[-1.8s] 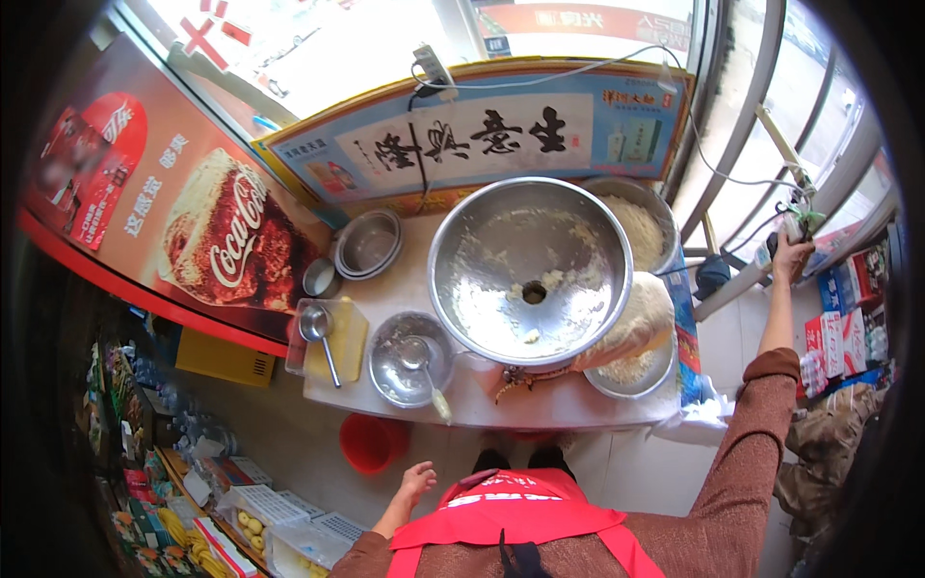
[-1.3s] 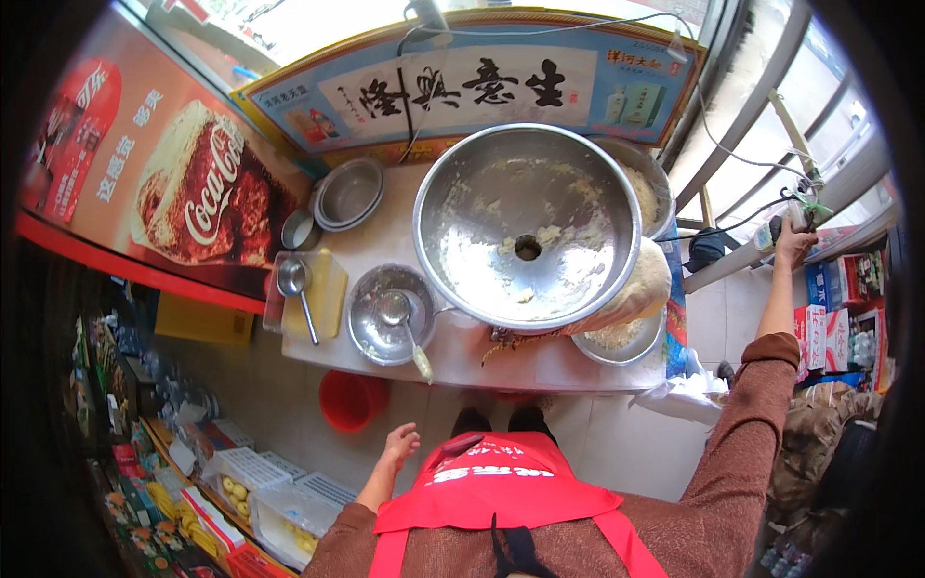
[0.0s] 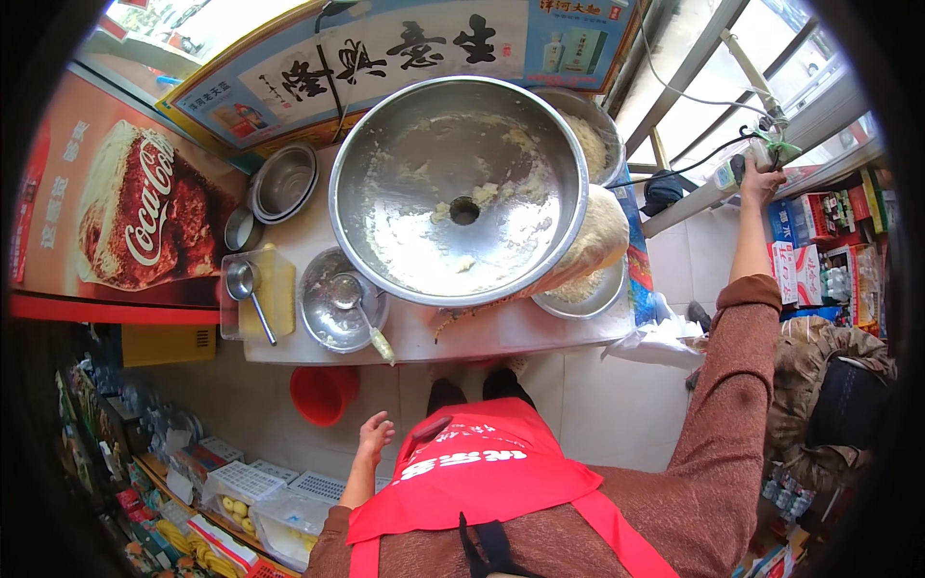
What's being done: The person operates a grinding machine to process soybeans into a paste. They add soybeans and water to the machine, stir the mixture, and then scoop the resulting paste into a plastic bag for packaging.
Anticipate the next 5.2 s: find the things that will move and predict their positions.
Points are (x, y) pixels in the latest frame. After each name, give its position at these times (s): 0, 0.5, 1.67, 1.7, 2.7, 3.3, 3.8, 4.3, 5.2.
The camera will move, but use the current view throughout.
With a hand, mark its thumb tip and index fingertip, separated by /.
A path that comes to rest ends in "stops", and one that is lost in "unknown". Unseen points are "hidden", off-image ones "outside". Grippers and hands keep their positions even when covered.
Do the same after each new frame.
pale yellow cloth sleeve: (598, 236) (598, 236) (598, 236) (598, 236) (598, 236) (598, 236) (568, 238) (575, 242) (576, 242)
left hand: (389, 424)/(384, 413) (390, 422)/(385, 412) (389, 423)/(385, 413) (389, 423)/(385, 412) (389, 421)/(386, 411) (377, 414)/(376, 405) (367, 403)/(367, 393) (350, 393)/(351, 383) (372, 394)/(371, 385)
right hand: (747, 149)/(777, 166) (748, 150)/(777, 167) (747, 151)/(774, 169) (746, 151)/(774, 169) (747, 148)/(787, 172) (622, 192)/(615, 177) (582, 288)/(549, 256) (599, 280)/(575, 233) (619, 275)/(586, 239)

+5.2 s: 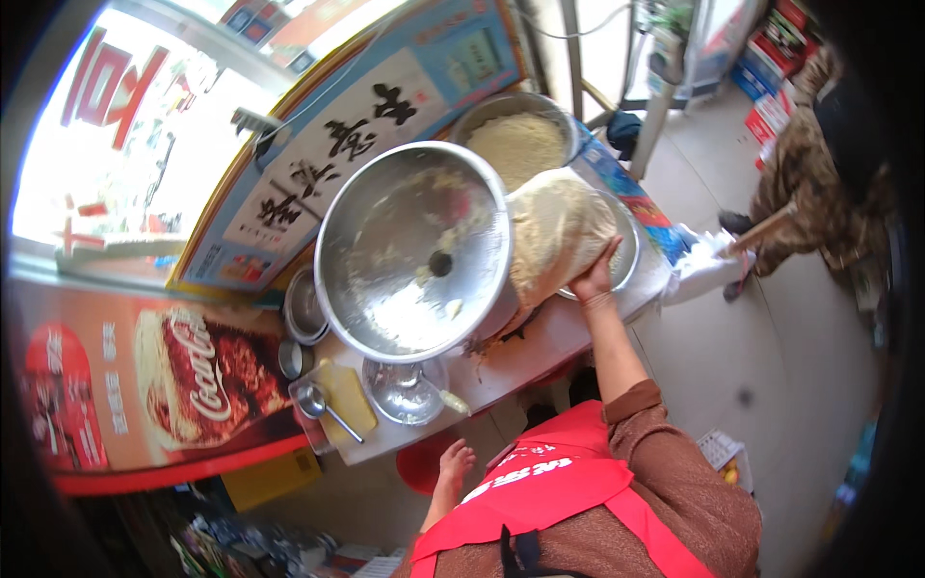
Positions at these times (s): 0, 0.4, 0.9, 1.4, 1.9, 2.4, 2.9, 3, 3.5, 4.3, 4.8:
clear plastic bag: hidden hidden hidden hidden hidden hidden hidden (691, 327) (691, 360) (696, 295) (736, 277)
pale yellow cloth sleeve: (558, 231) (590, 218) (545, 226) stops
left hand: (465, 448)/(463, 440) (476, 431)/(473, 422) (457, 449)/(457, 440) (512, 401)/(509, 392) (729, 310)/(744, 286) (693, 309)/(695, 296) (687, 328)/(706, 300) (694, 340)/(713, 296) (671, 341)/(680, 315) (673, 342)/(679, 321) (679, 338)/(691, 321)
right hand: (619, 235)/(575, 219) (630, 234)/(590, 226) (615, 455)/(620, 448) (687, 372)/(682, 378) (722, 258)/(714, 260) (705, 304)/(698, 305) (692, 303)/(690, 282) (695, 321)/(695, 313) (693, 346)/(683, 355) (721, 301)/(719, 309) (761, 290)/(759, 297)

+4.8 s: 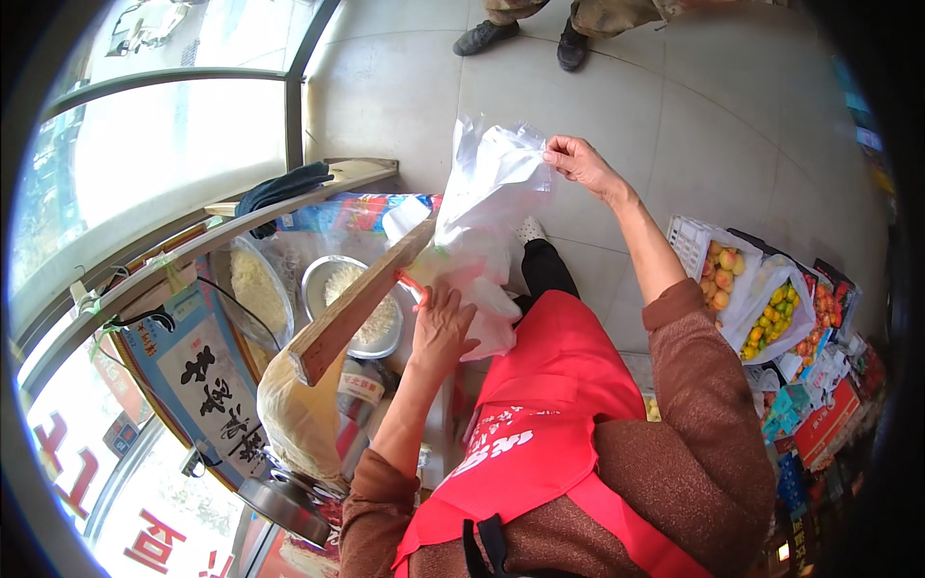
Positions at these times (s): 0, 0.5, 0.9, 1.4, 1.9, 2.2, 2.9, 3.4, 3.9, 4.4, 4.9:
clear plastic bag: (488, 188) (528, 163) (644, 222) (568, 299) (500, 336) (464, 338) (545, 354) (557, 351) (502, 325) (558, 427) (467, 453)
clear plastic bag: hidden hidden hidden (573, 195) (566, 207) (566, 207) (566, 207) (550, 215) (607, 359) hidden hidden
left hand: (471, 343)/(470, 312) (524, 315)/(524, 277) (592, 223)/(618, 237) (546, 263)/(554, 244) (455, 341)/(465, 330) (442, 353)/(452, 339) (562, 390)/(566, 384) (574, 376)/(567, 379) (570, 324)/(540, 267) (504, 414)/(505, 401) (410, 448)/(410, 429)
right hand: (541, 157)/(549, 163) (640, 144)/(640, 147) (700, 245)/(683, 222) (610, 199)/(580, 203) (585, 248)/(590, 248) (549, 333)/(560, 309) (544, 244)/(544, 236) (557, 234)/(557, 227) (606, 321)/(594, 282) (603, 350)/(619, 292) (476, 454)/(484, 431)

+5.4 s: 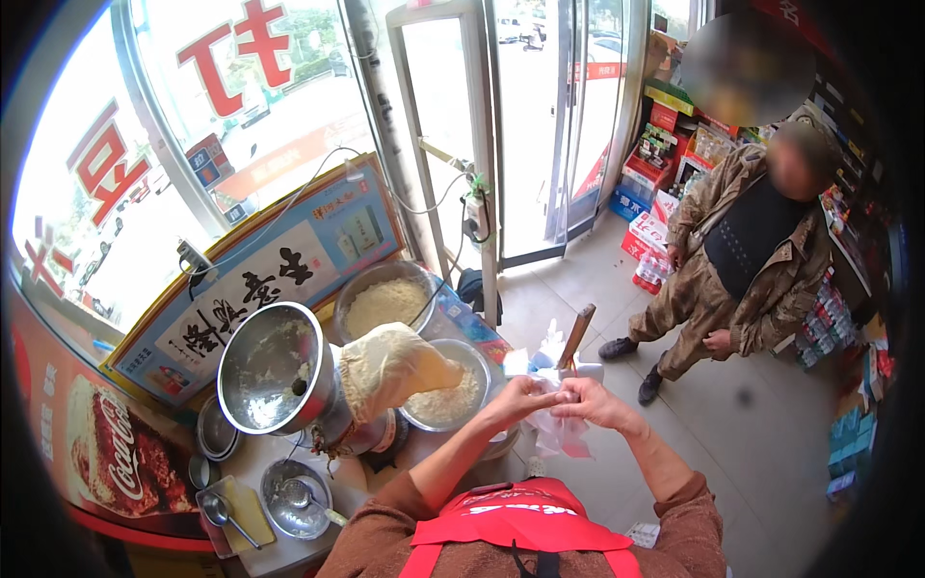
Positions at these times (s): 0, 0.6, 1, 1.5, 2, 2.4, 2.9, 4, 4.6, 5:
clear plastic bag: (556, 419) (545, 397) (542, 388) (536, 371) (488, 423) (453, 450) (463, 467) (460, 500) (403, 537) outside
clear plastic bag: hidden hidden (581, 381) (573, 352) (581, 345) stops
left hand: (556, 396)/(553, 396) (530, 375)/(527, 383) (526, 357)/(535, 366) (532, 347)/(535, 342) (457, 407)/(478, 410) (411, 430)/(415, 426) (442, 436)/(447, 425) (454, 498)/(443, 484) (407, 567)/(391, 566) outside
right hand: (558, 403)/(567, 398) (555, 418)/(556, 395) (584, 371)/(575, 371) (588, 320)/(588, 327) (532, 427)/(538, 403) (500, 471)/(498, 445) (481, 462)/(477, 465) (494, 464)/(495, 459) (375, 528)/(378, 527) (333, 510)/(342, 513)

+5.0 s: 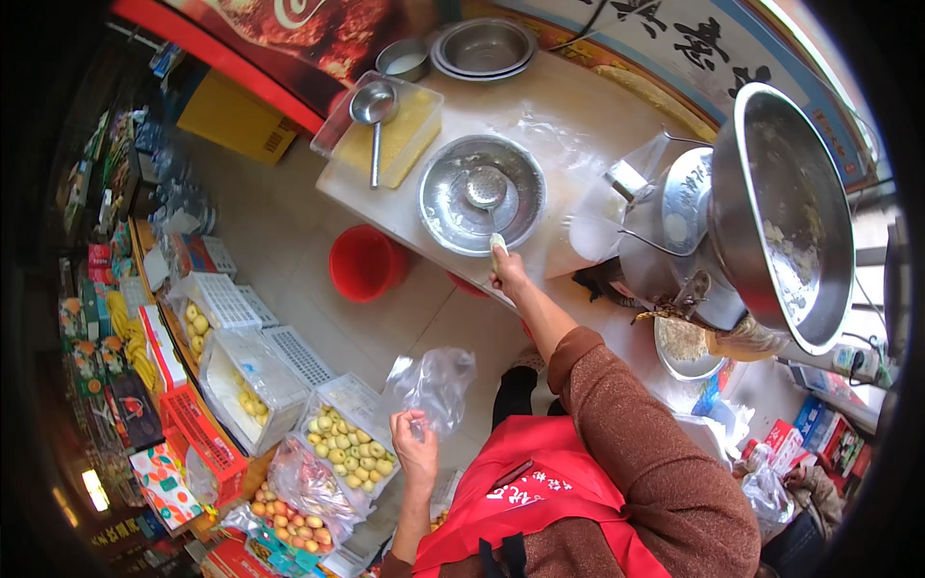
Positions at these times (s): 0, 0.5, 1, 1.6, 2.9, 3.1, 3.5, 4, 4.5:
slotted metal spoon with pale handle: (493, 225) (573, 349) (711, 399) (699, 379) stops
clear plastic bag: (431, 390) (518, 394) (607, 398) (574, 386) (566, 390) (567, 393) (565, 398) (574, 400) (586, 402)
pale yellow cloth sleeve: (749, 342) (749, 342) (749, 342) (740, 306) (707, 285) (705, 285) (709, 291) (761, 325) (775, 302)
left hand: (429, 424)/(422, 416) (501, 377)/(507, 355) (582, 377)/(588, 360) (547, 376)/(551, 356) (531, 377)/(536, 363) (532, 380)/(537, 367) (537, 386)/(543, 370) (547, 389)/(553, 372) (563, 387)/(570, 370)
right hand: (492, 243)/(491, 252) (581, 387)/(566, 382) (661, 426)/(679, 425) (675, 314)/(678, 296) (689, 345)/(680, 313) (706, 330)/(700, 309) (708, 331)/(701, 312) (787, 363)/(788, 339) (724, 293)/(743, 261)

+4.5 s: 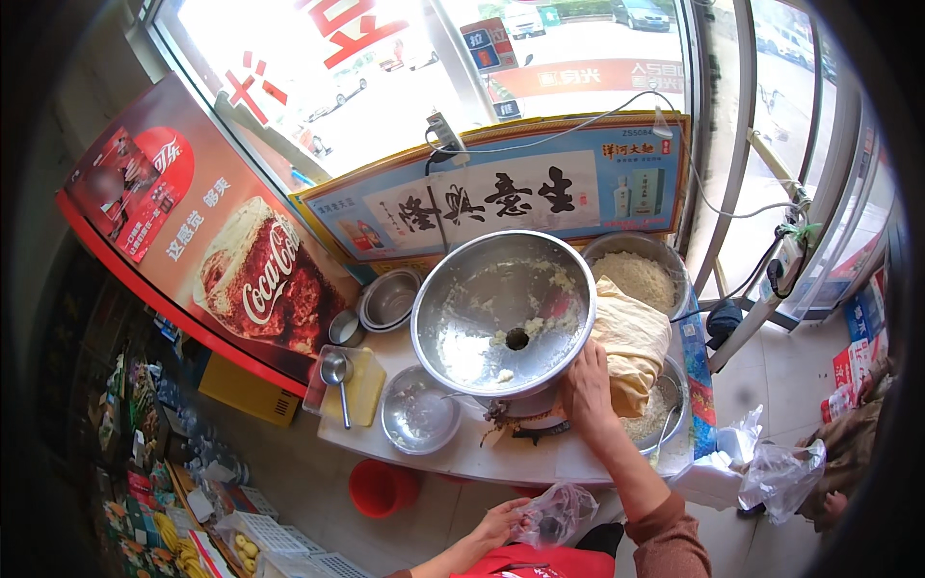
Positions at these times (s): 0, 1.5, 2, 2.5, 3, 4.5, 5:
slotted metal spoon with pale handle: (663, 433) (663, 433) (665, 427) (675, 418) (665, 417) (622, 463) (617, 467)
clear plastic bag: (555, 516) (596, 494) (590, 479) (602, 478) (599, 473) (595, 458) (591, 457)
pale yellow cloth sleeve: (626, 344) (598, 354) stops
left hand: (523, 513)/(528, 500) (565, 467)/(577, 452) (565, 460)/(567, 449) (584, 446)/(585, 439) (583, 435)/(586, 424) (572, 436)/(583, 416) (566, 438)/(583, 415)
right hand: (569, 379)/(566, 347) (656, 511)/(652, 506) (644, 463)/(655, 448) (666, 447)/(670, 435) (650, 453)/(654, 442) (610, 516)/(619, 491) (621, 522)/(618, 498)

